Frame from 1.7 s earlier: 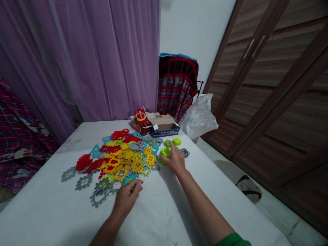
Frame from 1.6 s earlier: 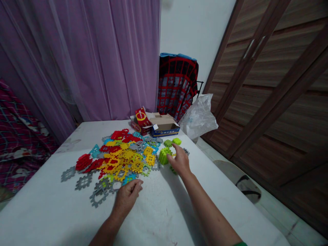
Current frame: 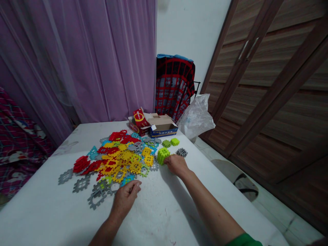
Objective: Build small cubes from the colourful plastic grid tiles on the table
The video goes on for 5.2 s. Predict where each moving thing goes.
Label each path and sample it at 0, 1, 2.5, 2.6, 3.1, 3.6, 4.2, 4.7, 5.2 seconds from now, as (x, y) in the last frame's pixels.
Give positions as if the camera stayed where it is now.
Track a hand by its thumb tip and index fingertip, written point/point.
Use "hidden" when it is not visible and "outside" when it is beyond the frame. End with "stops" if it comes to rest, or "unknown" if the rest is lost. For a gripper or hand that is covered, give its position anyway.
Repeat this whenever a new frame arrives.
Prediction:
lime green open-centre frame tile: (144, 172) (148, 173) (166, 156) (166, 156) (175, 150) (178, 160) (175, 166) stops
left hand: (140, 183)/(141, 185) (133, 181)/(136, 175) (133, 180)/(135, 178) (133, 180)/(135, 178) (133, 180)/(135, 178) stops
right hand: (169, 163)/(164, 163) (152, 178)/(152, 171) (165, 155)/(168, 153) (166, 155)/(168, 153) (177, 144)/(180, 143) (182, 163)/(184, 161) (178, 171)/(181, 169) stops

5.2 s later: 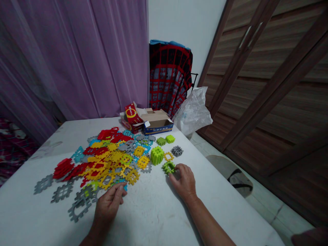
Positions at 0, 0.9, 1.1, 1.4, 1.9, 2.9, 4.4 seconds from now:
left hand: (122, 187)/(125, 186) (123, 187)/(126, 186) (123, 187)/(126, 186) (124, 187)/(126, 186) (123, 188)/(127, 186) (123, 188)/(127, 187) (127, 192)/(130, 191)
right hand: (172, 174)/(174, 170) (170, 174)/(174, 164) (169, 171)/(174, 161) (159, 163)/(167, 148) (156, 165)/(167, 147) (156, 164)/(165, 146) (216, 220)/(214, 223)

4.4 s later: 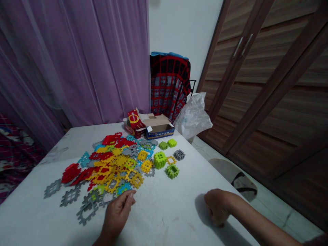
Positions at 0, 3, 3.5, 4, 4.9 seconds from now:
long red and green cardboard box: hidden (206, 198) (182, 202) (185, 215) (150, 188)
left hand: (133, 195)/(135, 194) (133, 196)/(137, 197) (131, 192)/(133, 193) (142, 206)/(142, 195) (119, 185)/(110, 172)
right hand: (220, 223)/(218, 225) (182, 202)/(176, 195) (127, 216)/(131, 205) (201, 200)/(200, 196) (167, 164)/(168, 165)

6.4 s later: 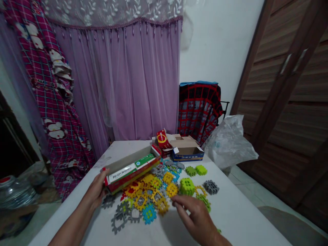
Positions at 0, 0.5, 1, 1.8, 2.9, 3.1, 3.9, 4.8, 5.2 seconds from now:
long red and green cardboard box: (133, 169) (118, 149) (131, 163) (143, 182) (123, 156) (120, 152) stops
left hand: (111, 170)/(113, 169) (114, 151)/(106, 154) (112, 166)/(111, 165) (117, 184)/(116, 180) unknown

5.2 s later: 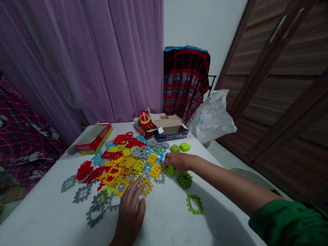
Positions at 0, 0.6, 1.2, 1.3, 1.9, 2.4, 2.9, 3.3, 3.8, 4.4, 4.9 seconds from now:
left hand: (139, 198)/(144, 186) (143, 196)/(145, 184) (158, 163)/(163, 160) (158, 162)/(163, 160) (154, 167)/(160, 164) (144, 191)/(143, 181) (145, 192)/(146, 183) (145, 191)/(146, 182) (144, 192)/(145, 182) (144, 191)/(145, 183) (144, 192)/(147, 184)
right hand: (177, 170)/(165, 169) (184, 150)/(180, 146) (177, 148)/(171, 150) (176, 148)/(169, 151) (174, 156)/(172, 147) (182, 167)/(179, 150) (183, 174)/(181, 156) (178, 171)/(163, 155) (177, 170)/(163, 157) (211, 159)/(208, 157) (207, 165)/(205, 163)

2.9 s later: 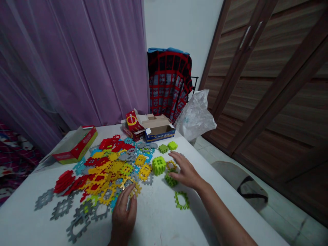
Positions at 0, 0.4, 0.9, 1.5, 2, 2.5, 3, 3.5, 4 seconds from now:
lime green cross-grid tile: (126, 169) (126, 169) (126, 169) (126, 169) (126, 169) (126, 169) (126, 168) (132, 174) (146, 183)
left hand: (133, 196)/(134, 186) (133, 195)/(134, 186) (132, 196)/(133, 186) (132, 195)/(133, 186) (133, 196)/(135, 188) (128, 182)/(128, 174) (122, 174)/(124, 173) (135, 175)/(134, 177) (142, 185)/(141, 183)
right hand: (171, 173)/(168, 155) (166, 170)/(151, 156) (165, 169)/(151, 158) (195, 156)/(192, 154) (192, 161)/(191, 159) (193, 162)/(191, 159) (192, 161)/(190, 159) (192, 161)/(190, 159) (152, 190)/(150, 180)

